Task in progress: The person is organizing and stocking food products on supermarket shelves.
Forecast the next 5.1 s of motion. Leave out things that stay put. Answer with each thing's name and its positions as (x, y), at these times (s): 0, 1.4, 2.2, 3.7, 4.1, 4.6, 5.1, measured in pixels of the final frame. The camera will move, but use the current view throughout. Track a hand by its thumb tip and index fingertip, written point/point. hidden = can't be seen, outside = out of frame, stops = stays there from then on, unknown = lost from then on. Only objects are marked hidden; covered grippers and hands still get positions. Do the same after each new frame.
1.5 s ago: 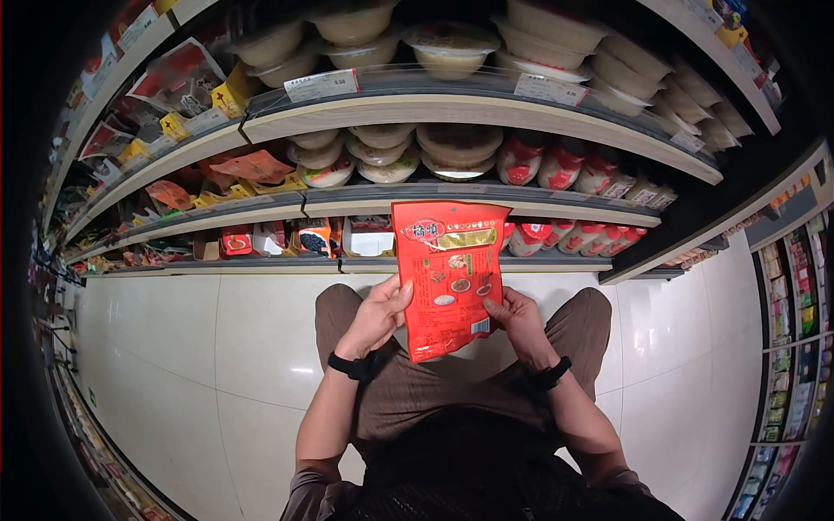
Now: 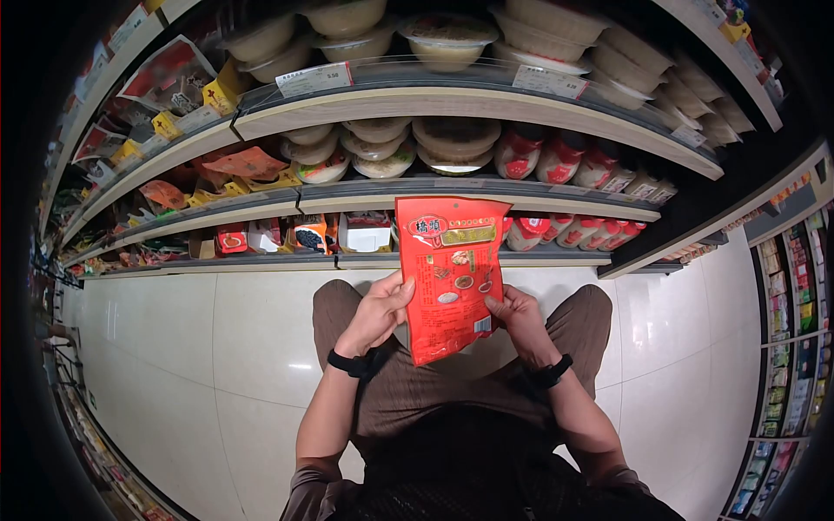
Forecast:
left hand: (410, 284)/(425, 272) (415, 283)/(431, 268) (414, 281)/(430, 268) (411, 280)/(427, 268) (405, 276)/(423, 263) (399, 264)/(419, 252) (398, 261)/(418, 249)

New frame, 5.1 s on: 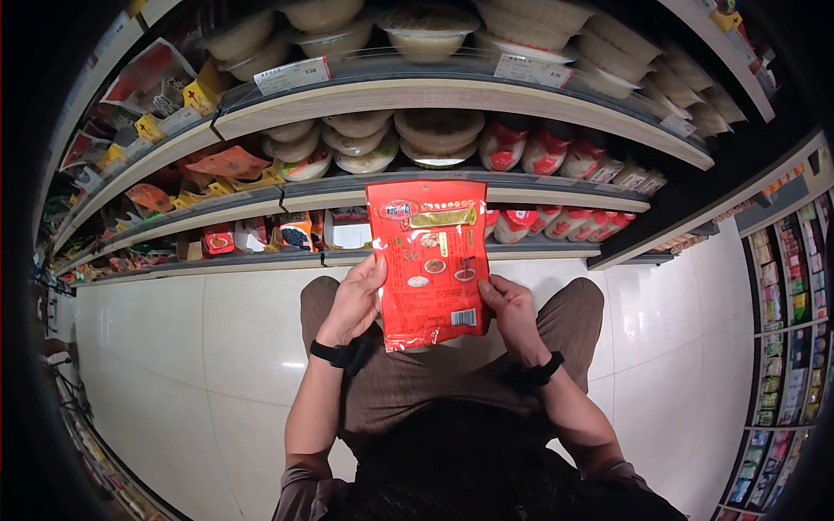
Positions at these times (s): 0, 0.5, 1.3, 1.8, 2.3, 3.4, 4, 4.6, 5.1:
red seasoning packet: (429, 264) (426, 264) (429, 263) (447, 281) (403, 286) (340, 281) (316, 245) (252, 262) (251, 225)
left hand: (381, 257)/(402, 244) (380, 259)/(399, 246) (381, 261)/(400, 248) (417, 313)/(425, 302) (365, 295)/(377, 285) (299, 288)/(310, 271) (296, 273)/(284, 273) (223, 268)/(232, 256) (228, 227)/(228, 224)
right hand: (483, 279)/(468, 283) (482, 281)/(468, 286) (483, 281)/(469, 283) (456, 310)/(431, 336) (449, 293)/(423, 299) (440, 322)/(432, 317) (440, 337)/(430, 332) (440, 344)/(432, 339) (452, 355)/(447, 351)

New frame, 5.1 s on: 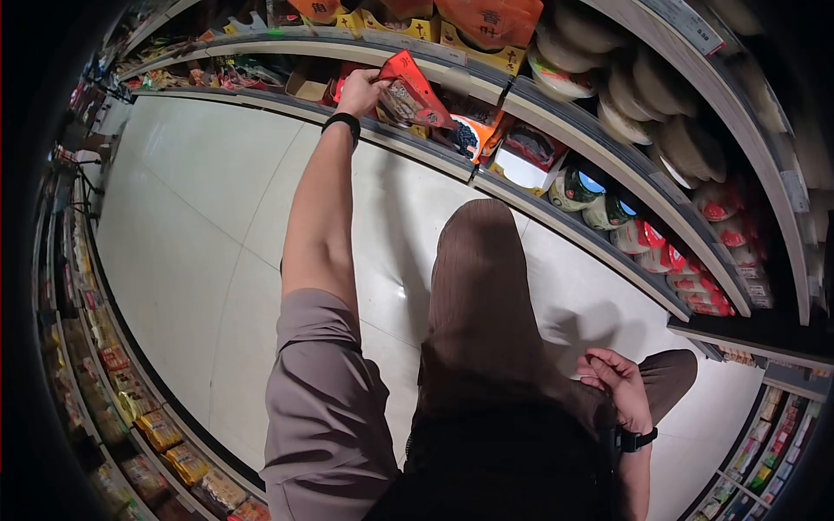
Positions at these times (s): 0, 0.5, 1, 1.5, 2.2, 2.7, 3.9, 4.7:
red seasoning packet: (412, 95) (420, 106) (428, 109) (411, 102) (431, 96) hidden hidden hidden
left hand: (386, 81)/(386, 79) (391, 88)/(392, 84) (404, 80)/(403, 70) (393, 79)/(388, 74) (429, 128)/(420, 137) (816, 213)/(794, 272) unknown
right hand: (598, 361)/(590, 352) (592, 357)/(583, 350) (594, 359)/(587, 351) (593, 367)/(587, 359) (686, 368)/(672, 355) unknown

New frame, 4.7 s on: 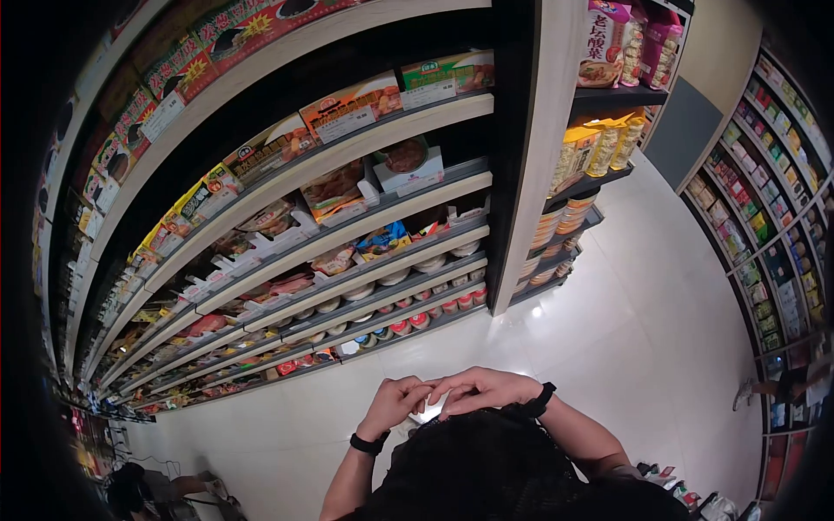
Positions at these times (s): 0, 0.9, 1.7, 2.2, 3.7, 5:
left hand: (427, 387)/(427, 399) (409, 398)/(407, 413) (383, 397)/(381, 413) (335, 403)/(338, 411) (277, 421)/(278, 428) (270, 422)/(274, 428)
right hand: (454, 413)/(433, 404) (442, 416)/(412, 405) (408, 411)/(384, 405) (337, 415)/(322, 407) (265, 439)/(263, 427) (257, 443)/(257, 428)

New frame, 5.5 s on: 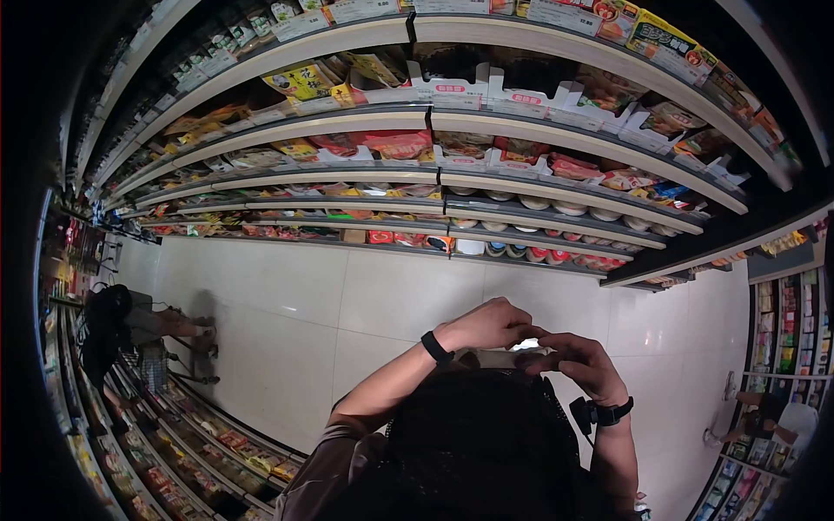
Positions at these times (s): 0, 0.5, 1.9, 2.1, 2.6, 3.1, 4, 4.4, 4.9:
left hand: (532, 329)/(521, 338) (528, 332)/(515, 339) (566, 324)/(552, 336) (570, 323)/(555, 336) (537, 308)/(529, 328) (438, 395)/(432, 398) (669, 356)/(665, 356) (745, 397)/(741, 387) (788, 332)/(790, 318)
right hand: (563, 370)/(541, 343) (559, 368)/(542, 343) (605, 368)/(589, 345) (604, 367)/(588, 344) (586, 366)/(571, 340) (608, 374)/(594, 349) (710, 414)/(704, 397) (727, 390)/(721, 381) (783, 333)/(777, 319)

